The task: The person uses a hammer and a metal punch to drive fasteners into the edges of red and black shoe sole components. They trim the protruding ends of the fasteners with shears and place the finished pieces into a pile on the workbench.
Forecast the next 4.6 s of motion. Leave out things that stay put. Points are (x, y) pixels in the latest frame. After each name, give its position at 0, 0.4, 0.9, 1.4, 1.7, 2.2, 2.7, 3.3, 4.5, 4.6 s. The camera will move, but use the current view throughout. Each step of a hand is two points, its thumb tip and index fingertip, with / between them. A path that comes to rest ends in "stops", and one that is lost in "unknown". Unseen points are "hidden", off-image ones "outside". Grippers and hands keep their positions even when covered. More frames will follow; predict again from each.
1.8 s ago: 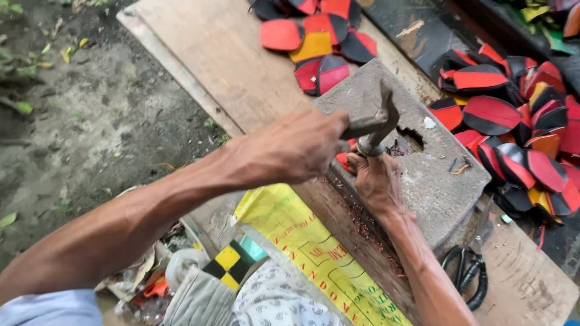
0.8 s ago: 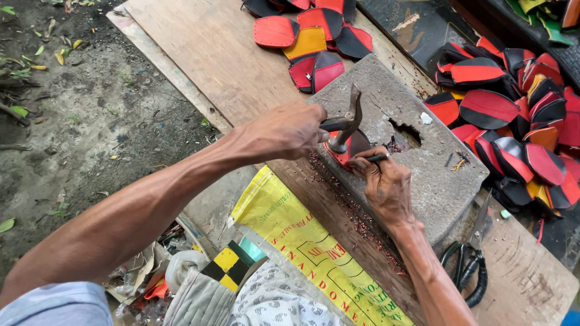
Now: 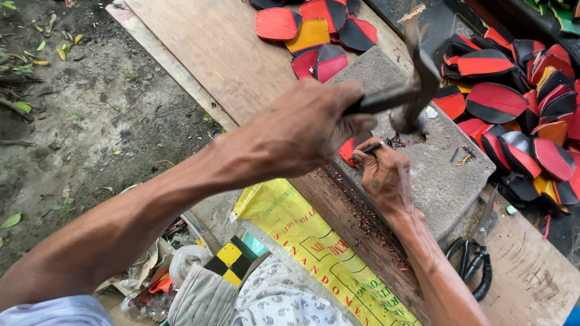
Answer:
metal claw hammer: (376, 101) (425, 27) (316, 138) (322, 106) (338, 99) (375, 124) (376, 126) (315, 115) (254, 106) (254, 106)
thin metal punch: (370, 149) (376, 149) (384, 148) (378, 148) (376, 149) (370, 150) (373, 150) (406, 151) (490, 174) (482, 172)
orange-red and black leather piece: (353, 149) (354, 148) (354, 145) (363, 140) (362, 141) (355, 157) (354, 156) (357, 140) stops
left hand: (371, 124)/(349, 124) (431, 73)/(411, 53) (299, 144)/(293, 141) (320, 118)/(305, 118) (337, 114)/(321, 108) (377, 136)/(357, 133) (354, 137)/(343, 140) (311, 129)/(301, 124) (322, 122)/(338, 94) (348, 145)/(373, 117)
right hand: (358, 149)/(360, 153) (365, 150)/(364, 156) (372, 146)/(369, 154) (368, 149)/(365, 153) (367, 149)/(365, 153) (361, 148)/(359, 151) (362, 152)/(358, 145) (402, 148)/(393, 152) (478, 182)/(481, 171) (470, 183)/(476, 167)

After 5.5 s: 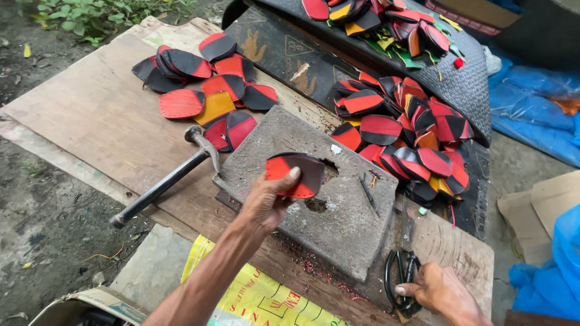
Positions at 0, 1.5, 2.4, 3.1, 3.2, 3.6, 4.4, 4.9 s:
black-handled shears: (405, 254) (352, 259) (319, 276) (323, 276) (323, 275) (325, 275) (332, 274) (330, 276)
orange-red and black leather piece: (295, 176) (274, 247) (281, 242) stops
left hand: (294, 171)/(291, 163) (279, 247)/(306, 231) (295, 241)/(299, 233) (297, 238)/(302, 229) (299, 238)/(302, 230) (302, 235)/(298, 231) (299, 238)/(290, 236) (298, 239)/(292, 235)
right hand: (401, 287)/(425, 284) (330, 301)/(343, 288) (308, 308)/(314, 302) (317, 298)/(318, 303) (316, 298)/(319, 303) (321, 299)/(324, 307) (333, 308)/(335, 312) (332, 313)/(329, 302)

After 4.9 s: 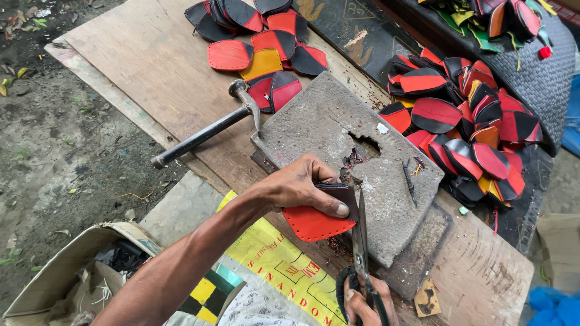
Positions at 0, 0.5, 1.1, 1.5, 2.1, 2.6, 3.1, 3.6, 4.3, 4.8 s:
thin metal punch: (409, 181) (409, 181) (409, 181) (409, 181) (428, 171) (452, 113) (450, 115) (380, 147) (336, 155) (331, 154)
black-handled shears: (362, 258) (362, 258) (448, 250) (442, 254) (431, 238) stops
orange-red and black leather piece: (322, 212) (322, 212) (320, 201) (322, 194) (359, 128) (323, 167) (318, 170) (309, 169) (316, 151) (316, 147)
left hand: (341, 214)/(334, 209) (341, 215)/(330, 209) (338, 202)/(347, 191) (338, 191)/(336, 182) (355, 141)/(359, 129) (327, 161)/(329, 146) (322, 162)/(329, 152) (287, 186)/(303, 147) (286, 153)/(301, 137) (303, 156)/(305, 133)
right hand: (350, 294)/(349, 283) (350, 294)/(349, 295) (428, 267)/(441, 273) (424, 269)/(456, 265) (416, 195)/(425, 182) (420, 132)/(422, 131) (410, 137)/(412, 134) (361, 160)/(360, 155) (324, 164)/(326, 163) (320, 160)/(324, 156)

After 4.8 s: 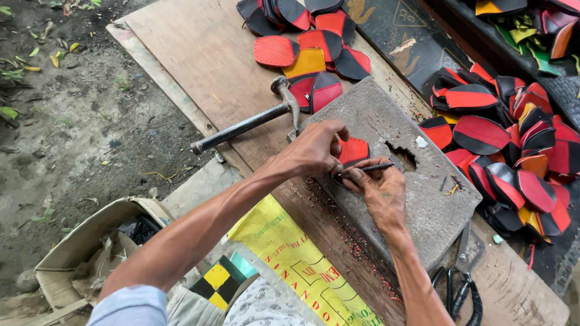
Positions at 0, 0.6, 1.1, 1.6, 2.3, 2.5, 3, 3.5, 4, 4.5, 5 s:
metal claw hammer: (252, 123) (252, 123) (261, 113) (288, 110) (372, 125) (367, 128) (359, 129) (339, 128) (367, 146) (370, 146) (351, 134)
thin metal punch: (372, 168) (372, 162) (362, 162) (354, 168) (356, 162) (355, 162) (356, 162) (362, 166) (362, 175) (362, 171) (367, 169)
orange-red and black leather piece: (352, 157) (355, 155) (352, 153) (350, 156) (362, 154) (361, 153) (347, 162) (348, 160) (348, 175) (348, 170) (347, 165)
left hand: (337, 163)/(342, 141) (336, 163)/(343, 138) (263, 110)/(265, 107) (298, 121)/(285, 119) (373, 145)/(351, 137) (370, 143)/(346, 140) (348, 148)/(333, 144) (340, 146)/(320, 141) (366, 155)/(345, 150) (348, 156)/(341, 151) (347, 153)/(326, 145)
right hand: (354, 170)/(358, 167) (362, 165)/(360, 167) (353, 163)/(351, 166) (349, 162)/(348, 165) (345, 162)/(353, 168) (346, 161)/(351, 165) (347, 159)/(349, 160) (352, 162)/(353, 163) (348, 164)/(352, 168) (351, 164)/(353, 162) (355, 164)/(356, 157)

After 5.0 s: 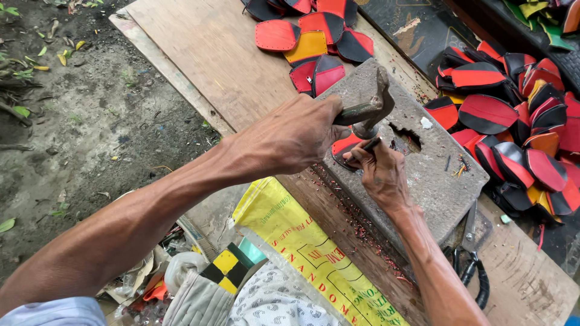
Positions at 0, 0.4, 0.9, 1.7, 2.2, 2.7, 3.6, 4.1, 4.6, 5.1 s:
metal claw hammer: (352, 114) (436, 60) (389, 122) (312, 118) (302, 105) (363, 54) (324, 100) (328, 101) (356, 99) (342, 119)
thin metal punch: (368, 146) (372, 154) (366, 156) (362, 133) (361, 141) (357, 141) (363, 139) (362, 144) (358, 145) (357, 149)
orange-red and black leather piece: (350, 148) (352, 153) (356, 160) (352, 132) (350, 137) (350, 138) (349, 139) (350, 141) (354, 136) (354, 143)
left hand: (347, 131)/(326, 125) (431, 94)/(398, 88) (382, 131)/(366, 128) (307, 129)/(294, 126) (299, 117)/(284, 120) (362, 79)/(339, 81) (323, 115)/(305, 108) (328, 116)/(306, 115) (344, 124)/(324, 117) (327, 136)/(315, 131)
right hand: (357, 147)/(358, 140) (366, 150)/(361, 154) (359, 154)/(357, 153) (352, 130)/(355, 139) (353, 142)/(350, 146) (345, 142)/(347, 146) (355, 141)/(355, 146) (351, 145)/(352, 147) (346, 149)/(351, 149) (347, 150)/(348, 149)

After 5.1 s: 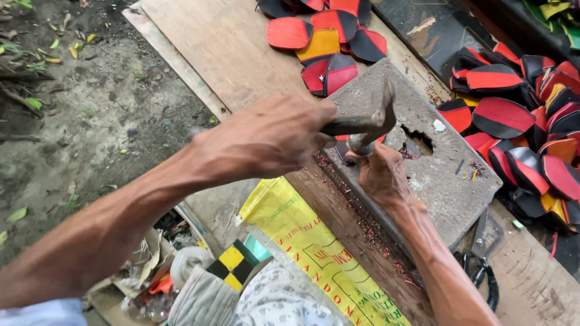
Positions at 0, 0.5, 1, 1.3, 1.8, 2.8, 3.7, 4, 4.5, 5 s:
metal claw hammer: (346, 126) (333, 159) (369, 148) (369, 148) (375, 132) (290, 98) (268, 115) stops
thin metal punch: (361, 152) (412, 163) (462, 173) (491, 179) (544, 127) (532, 167) (451, 195) (448, 192) (461, 189) (467, 188)
orange-red and black leather piece: (357, 145) (406, 160) (421, 170) (371, 71) (345, 42) stops
crimson and black striped leather piece: (502, 118) (502, 118) (502, 118) (502, 118) (502, 118) (479, 161) (405, 182) (404, 189) (404, 189) (408, 173)
left hand: (331, 141)/(318, 136) (338, 162)/(350, 137) (435, 162)/(434, 144) (389, 63)/(380, 51) (364, 154)/(372, 132) (333, 111)/(333, 87) (408, 163)/(415, 168) (407, 161)/(415, 171) (419, 180)/(428, 196) (404, 182)/(405, 166)
right hand: (350, 153)/(351, 152) (444, 167)/(447, 164) (467, 173)/(461, 173) (499, 169)/(482, 176) (530, 123)/(535, 123) (505, 162)/(516, 165) (420, 196)/(425, 194) (425, 199)/(422, 191) (424, 194)/(440, 166) (443, 193)/(441, 180)

